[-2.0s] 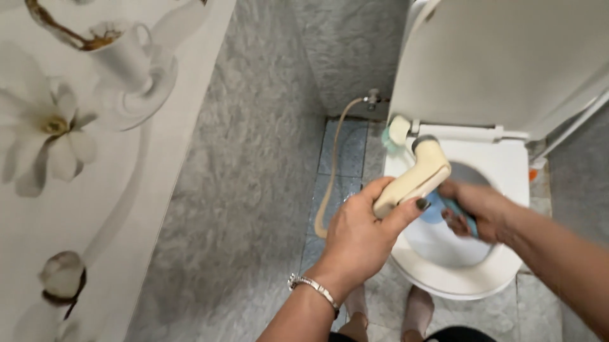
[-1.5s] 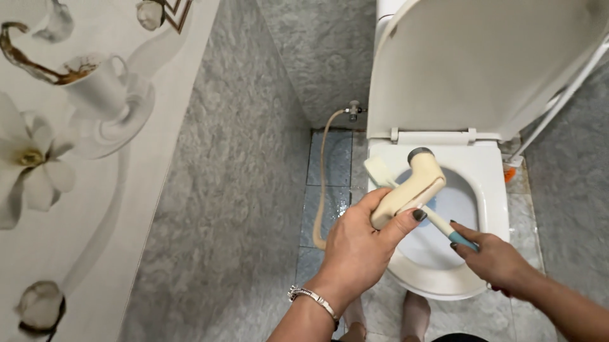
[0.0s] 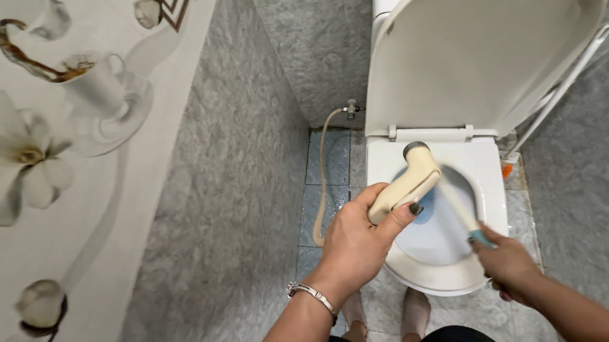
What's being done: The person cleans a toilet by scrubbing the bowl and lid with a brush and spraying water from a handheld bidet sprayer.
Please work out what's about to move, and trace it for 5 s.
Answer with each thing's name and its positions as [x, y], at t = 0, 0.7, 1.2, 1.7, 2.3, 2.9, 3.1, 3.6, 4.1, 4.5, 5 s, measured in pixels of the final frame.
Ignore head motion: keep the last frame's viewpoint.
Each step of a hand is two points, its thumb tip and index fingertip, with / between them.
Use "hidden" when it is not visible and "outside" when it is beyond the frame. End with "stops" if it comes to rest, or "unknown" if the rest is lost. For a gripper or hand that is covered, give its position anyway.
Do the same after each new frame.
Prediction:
cream handheld bidet sprayer: [409, 183] [412, 189] [418, 187] [423, 193] [424, 193] [416, 182] [442, 154] outside outside outside [529, 14]
cream toilet brush with blue handle: [458, 210] [438, 203] [493, 192] [490, 200] [486, 197] [449, 188] [473, 150] [519, 92] [504, 109] [476, 99] [519, 78]
left hand: [418, 207]/[399, 195] [419, 215]/[403, 201] [426, 213]/[406, 198] [431, 218]/[409, 201] [432, 219]/[408, 199] [423, 209]/[403, 196] [443, 182]/[427, 169] [499, 4]/[460, 24] outside/[476, 14] outside/[482, 21] [531, 37]/[488, 52]
right hand: [472, 242]/[480, 223] [461, 231]/[458, 208] [508, 226]/[518, 210] [493, 228]/[492, 215] [488, 224]/[498, 210] [457, 197]/[453, 216] [491, 157]/[482, 175] [481, 126]/[485, 123] [475, 130]/[475, 138] [457, 138]/[456, 141] [518, 94]/[516, 113]

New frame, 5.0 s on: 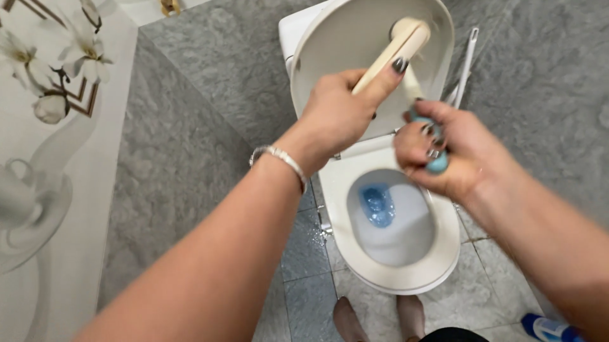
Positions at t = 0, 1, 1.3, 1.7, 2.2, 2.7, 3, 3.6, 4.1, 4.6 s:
cream handheld bidet sprayer: [393, 56] [357, 139] [369, 136] [351, 158] [350, 169] [342, 188] [347, 190] [354, 196] [362, 199] [374, 189]
cream toilet brush with blue handle: [415, 97] [387, 183] [401, 185] [419, 212] [414, 189] [460, 292] [407, 225] [518, 248] [493, 199] [443, 159]
left hand: [396, 73]/[381, 85] [363, 156]/[355, 157] [375, 155]/[370, 156] [357, 174]/[348, 171] [359, 184]/[350, 180] [348, 203]/[340, 198] [353, 209]/[344, 203] [360, 215]/[352, 210] [370, 218]/[356, 209] [385, 207]/[365, 200]
right hand: [419, 108]/[423, 123] [396, 205]/[396, 195] [405, 206]/[408, 192] [441, 243]/[445, 214] [423, 187]/[429, 199] [490, 327]/[488, 309] [421, 233]/[427, 249] [540, 296]/[534, 278] [544, 230]/[528, 208] [488, 151]/[459, 150]

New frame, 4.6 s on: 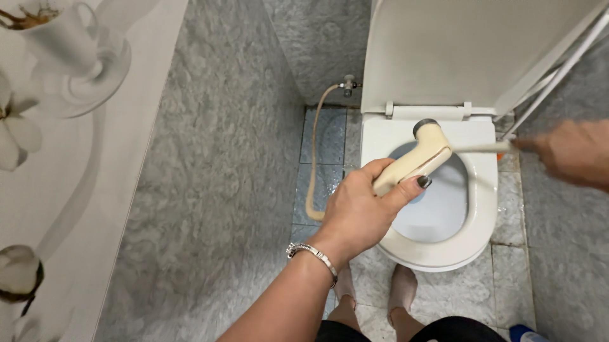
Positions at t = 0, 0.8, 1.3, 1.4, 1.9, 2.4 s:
cream handheld bidet sprayer: [417, 160] [428, 143] [429, 152] [441, 153] [472, 167] [466, 180]
cream toilet brush with blue handle: [485, 147] [498, 128] [504, 157] [473, 169] [442, 159] [438, 169]
left hand: [425, 184]/[399, 168] [438, 165]/[411, 153] [437, 175]/[416, 165] [448, 176]/[426, 170] [475, 186]/[453, 179] [469, 195]/[444, 190]
right hand: [542, 153]/[508, 143] [539, 129]/[510, 116] [532, 179]/[536, 169] [490, 185]/[492, 176] [468, 189]/[473, 204] [469, 205]/[471, 206]

